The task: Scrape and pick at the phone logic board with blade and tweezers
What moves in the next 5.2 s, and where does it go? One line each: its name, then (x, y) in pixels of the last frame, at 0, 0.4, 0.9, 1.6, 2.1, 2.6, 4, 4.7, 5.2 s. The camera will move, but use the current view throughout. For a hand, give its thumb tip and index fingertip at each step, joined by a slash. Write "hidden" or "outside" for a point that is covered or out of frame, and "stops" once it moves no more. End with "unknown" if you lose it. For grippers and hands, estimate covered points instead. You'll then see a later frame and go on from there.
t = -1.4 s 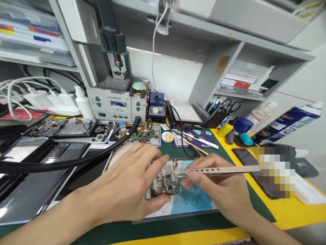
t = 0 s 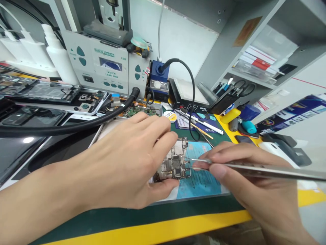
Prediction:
metal tweezers with holes: (255, 170) (250, 180) (248, 180) (248, 182) (249, 182) (251, 182) (245, 180) (249, 186) (244, 183)
right hand: (205, 164)/(211, 162) (201, 173)/(203, 170) (187, 171)/(194, 159) (199, 171)/(199, 171) (199, 173)/(198, 171) (199, 172)/(199, 170) (190, 171)/(194, 161) (200, 174)/(195, 178) (192, 180)/(196, 172)

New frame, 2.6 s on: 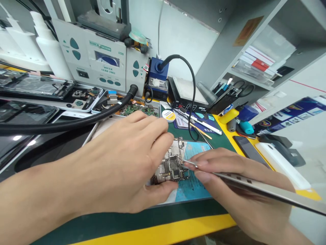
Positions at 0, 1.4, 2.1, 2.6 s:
metal tweezers with holes: (253, 186) (248, 184) (252, 191) (245, 187)
right hand: (198, 174)/(198, 173) (189, 173)/(193, 163) (199, 177)/(195, 181) (191, 182)/(196, 175)

